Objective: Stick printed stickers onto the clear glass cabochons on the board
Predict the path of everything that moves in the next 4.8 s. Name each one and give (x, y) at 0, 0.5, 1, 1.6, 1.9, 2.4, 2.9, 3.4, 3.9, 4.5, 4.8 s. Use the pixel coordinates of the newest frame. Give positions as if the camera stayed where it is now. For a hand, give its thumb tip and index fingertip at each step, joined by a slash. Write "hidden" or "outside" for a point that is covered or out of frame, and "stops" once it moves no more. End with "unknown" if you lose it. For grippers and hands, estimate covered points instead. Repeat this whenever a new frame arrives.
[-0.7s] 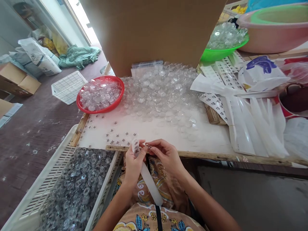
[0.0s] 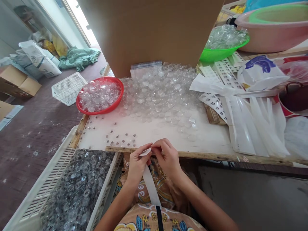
white strip of printed stickers: (149, 178) (147, 174) (145, 172) (146, 170) (147, 170) (149, 171) (150, 171) (148, 174) (144, 173) (143, 169) (141, 169)
left hand: (152, 151)/(152, 144) (152, 152)/(152, 144) (151, 155)/(153, 146) (153, 157)/(154, 148) (153, 157)/(155, 149) (154, 159)/(156, 150) (151, 158)/(158, 150) (155, 155)/(154, 144) (152, 149)/(153, 146) (151, 144)/(153, 136) (152, 144)/(155, 144)
right hand: (155, 147)/(152, 150) (153, 151)/(152, 152) (154, 150)/(155, 156) (156, 151)/(157, 156) (157, 151)/(157, 156) (157, 151)/(156, 156) (157, 151)/(158, 156) (155, 149)/(158, 154) (154, 151)/(154, 153) (154, 144)/(155, 148) (154, 143)/(154, 146)

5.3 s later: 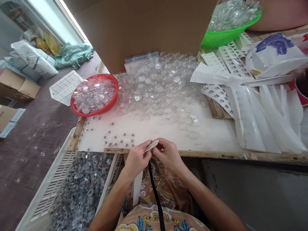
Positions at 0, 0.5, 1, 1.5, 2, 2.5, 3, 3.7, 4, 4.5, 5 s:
white strip of printed stickers: (139, 173) (133, 164) (128, 168) (140, 174) (146, 160) (145, 159) (143, 159) (144, 160) (143, 162) (141, 156) (145, 155)
small printed sticker: hidden hidden hidden hidden hidden hidden (151, 139) (152, 140) (150, 142) (147, 144) (144, 147)
left hand: (149, 150)/(154, 141) (137, 136)/(140, 133) (133, 136)/(136, 135) (127, 139)/(134, 135) (139, 156)/(141, 153) (138, 154)/(139, 162) (135, 151)/(137, 159) (136, 152)/(138, 157) (135, 153)/(138, 160) (133, 151)/(134, 158) (132, 150)/(133, 157)
right hand: (153, 148)/(153, 150) (160, 141)/(161, 143) (173, 137)/(172, 140) (139, 156)/(140, 154) (149, 155)/(145, 156) (146, 156)/(142, 158) (152, 139)/(155, 141) (151, 139)/(152, 140) (142, 146)/(141, 142) (139, 152)/(138, 153) (146, 140)/(148, 141)

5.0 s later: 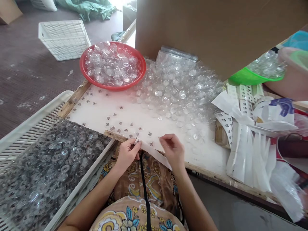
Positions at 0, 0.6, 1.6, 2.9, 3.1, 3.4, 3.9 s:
white strip of printed stickers: (154, 153) (158, 157) (160, 161) (163, 160) (161, 158) (143, 175) (138, 187)
small printed sticker: (160, 138) (163, 132) (151, 137) (151, 137) (151, 137) (151, 137) hidden
left hand: (142, 143)/(139, 150) (141, 144)/(139, 151) (144, 145)/(140, 152) (143, 148)/(144, 149) (143, 148)/(144, 149) (119, 131)/(121, 139) (146, 144)/(145, 147)
right hand: (161, 138)/(161, 140) (164, 132)/(164, 134) (156, 139)/(155, 133) (170, 133)/(173, 137) (170, 132)/(172, 133) (162, 135)/(160, 135) (147, 143)/(143, 136)

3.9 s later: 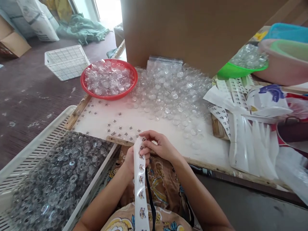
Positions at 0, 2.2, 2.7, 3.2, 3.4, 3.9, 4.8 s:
white strip of printed stickers: (140, 183) (129, 146) (124, 138) (124, 139) (123, 139) (124, 137) (115, 142)
left hand: (144, 144)/(144, 147) (137, 147)/(140, 148) (137, 143)/(136, 145) (138, 145)/(136, 147) (138, 144)/(136, 147) (138, 142)/(137, 146) (136, 142)/(136, 149)

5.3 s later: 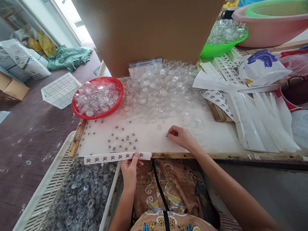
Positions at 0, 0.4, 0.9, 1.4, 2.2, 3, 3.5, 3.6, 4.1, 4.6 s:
white strip of printed stickers: (117, 157) (117, 157) (119, 159) (121, 155) (121, 156) (124, 153) stops
small printed sticker: hidden hidden hidden (150, 143) (143, 148) stops
right hand: (169, 135)/(170, 136) (169, 136)/(167, 132) (146, 154)/(144, 156) (154, 139)/(155, 140) (159, 138)/(157, 135) (161, 135)/(158, 133) (161, 133)/(157, 132) (160, 134)/(157, 135) (163, 134)/(166, 130) (164, 142)/(165, 139)

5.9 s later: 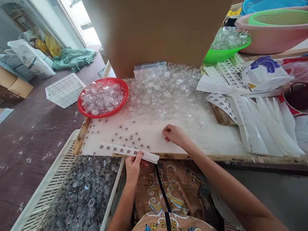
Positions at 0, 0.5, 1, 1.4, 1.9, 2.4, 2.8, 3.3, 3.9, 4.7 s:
white strip of printed stickers: (129, 151) (129, 151) (130, 152) (132, 156) (138, 154) (137, 153) (140, 153) (142, 151) (143, 151) (146, 156)
small printed sticker: hidden hidden hidden (151, 154) (167, 135) (164, 137) (172, 135) stops
right hand: (164, 132)/(163, 133) (156, 138)/(150, 138) (159, 145)/(155, 140) (156, 154)/(150, 153) (167, 135)/(168, 136) (167, 136)/(166, 137) (158, 145)/(156, 140) (153, 155)/(150, 156) (156, 152)/(156, 156) (167, 144)/(166, 144)

